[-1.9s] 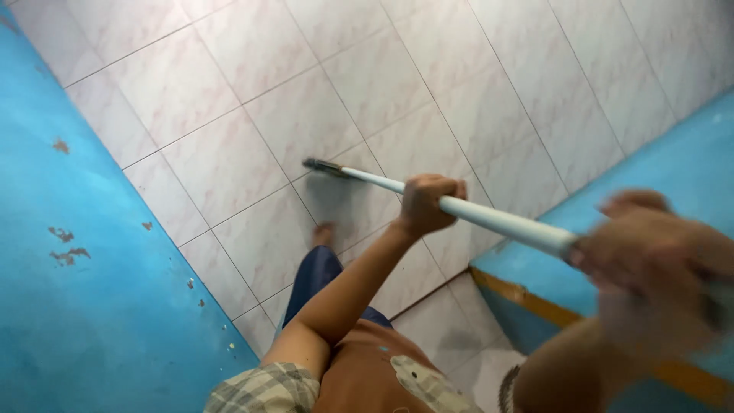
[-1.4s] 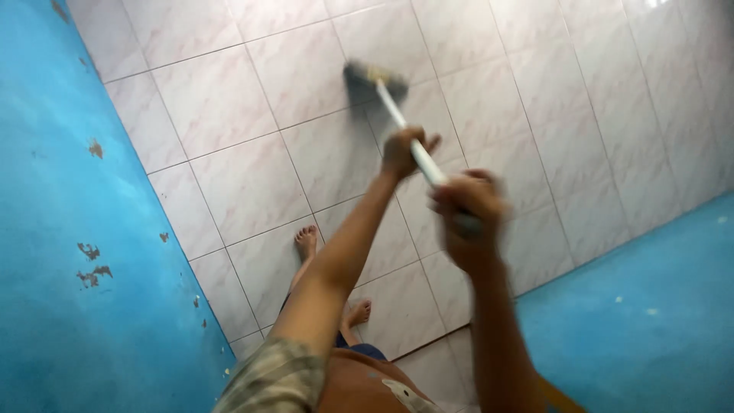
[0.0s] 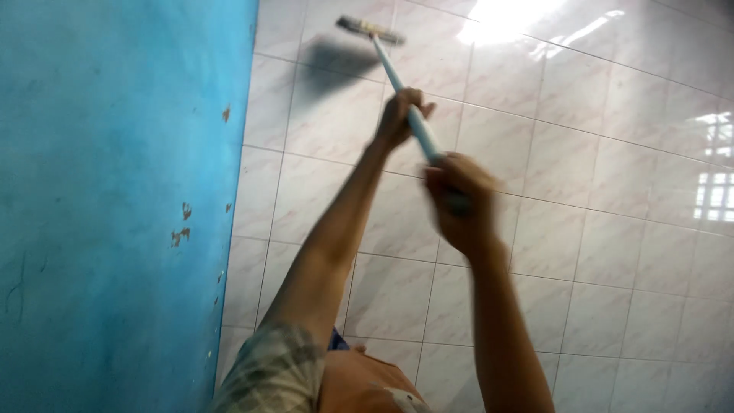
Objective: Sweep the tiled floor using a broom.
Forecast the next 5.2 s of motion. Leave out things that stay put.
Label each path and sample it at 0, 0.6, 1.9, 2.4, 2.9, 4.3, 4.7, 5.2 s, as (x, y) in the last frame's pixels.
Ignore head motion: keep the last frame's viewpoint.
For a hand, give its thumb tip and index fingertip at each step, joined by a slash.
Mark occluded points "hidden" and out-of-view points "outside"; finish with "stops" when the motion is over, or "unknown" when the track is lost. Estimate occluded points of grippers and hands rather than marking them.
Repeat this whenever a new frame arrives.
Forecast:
broom with pale blue handle: (403, 94) (344, 174) outside (384, 403) outside outside outside outside
left hand: (434, 109)/(417, 114) (414, 166)/(395, 188) (416, 377)/(409, 390) (429, 357)/(424, 362) outside outside outside outside
right hand: (430, 176)/(439, 177) (573, 275)/(550, 282) outside outside unknown

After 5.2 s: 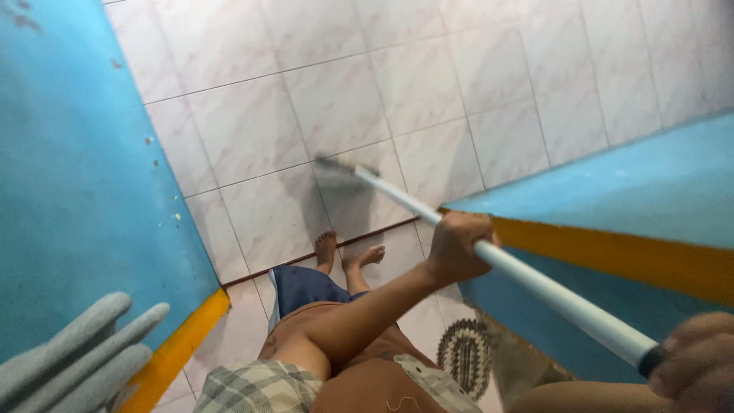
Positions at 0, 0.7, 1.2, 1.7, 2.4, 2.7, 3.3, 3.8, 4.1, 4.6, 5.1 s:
broom with pale blue handle: (431, 216) (481, 277) (514, 296) (450, 346) outside (239, 395) outside outside outside outside outside
left hand: (497, 235)/(480, 244) (533, 313)/(519, 314) (523, 312)/(519, 310) (479, 324)/(468, 327) (384, 398)/(373, 403) (291, 323)/(283, 335) (371, 411)/outside outside outside outside outside

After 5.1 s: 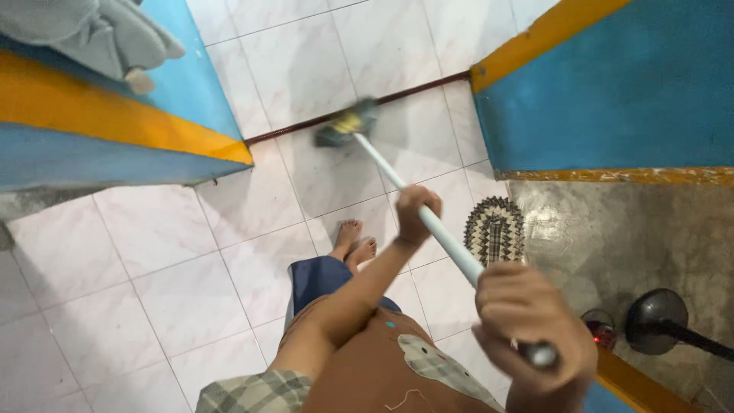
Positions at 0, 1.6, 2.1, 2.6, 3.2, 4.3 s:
broom with pale blue handle: (404, 188) (478, 264) (504, 256) (423, 268) (269, 346) (297, 370)
left hand: (439, 193)/(431, 202) (506, 317)/(504, 312) (502, 292)/(500, 292) (449, 289)/(448, 291) (314, 380)/(298, 380) (346, 375)/(339, 366)

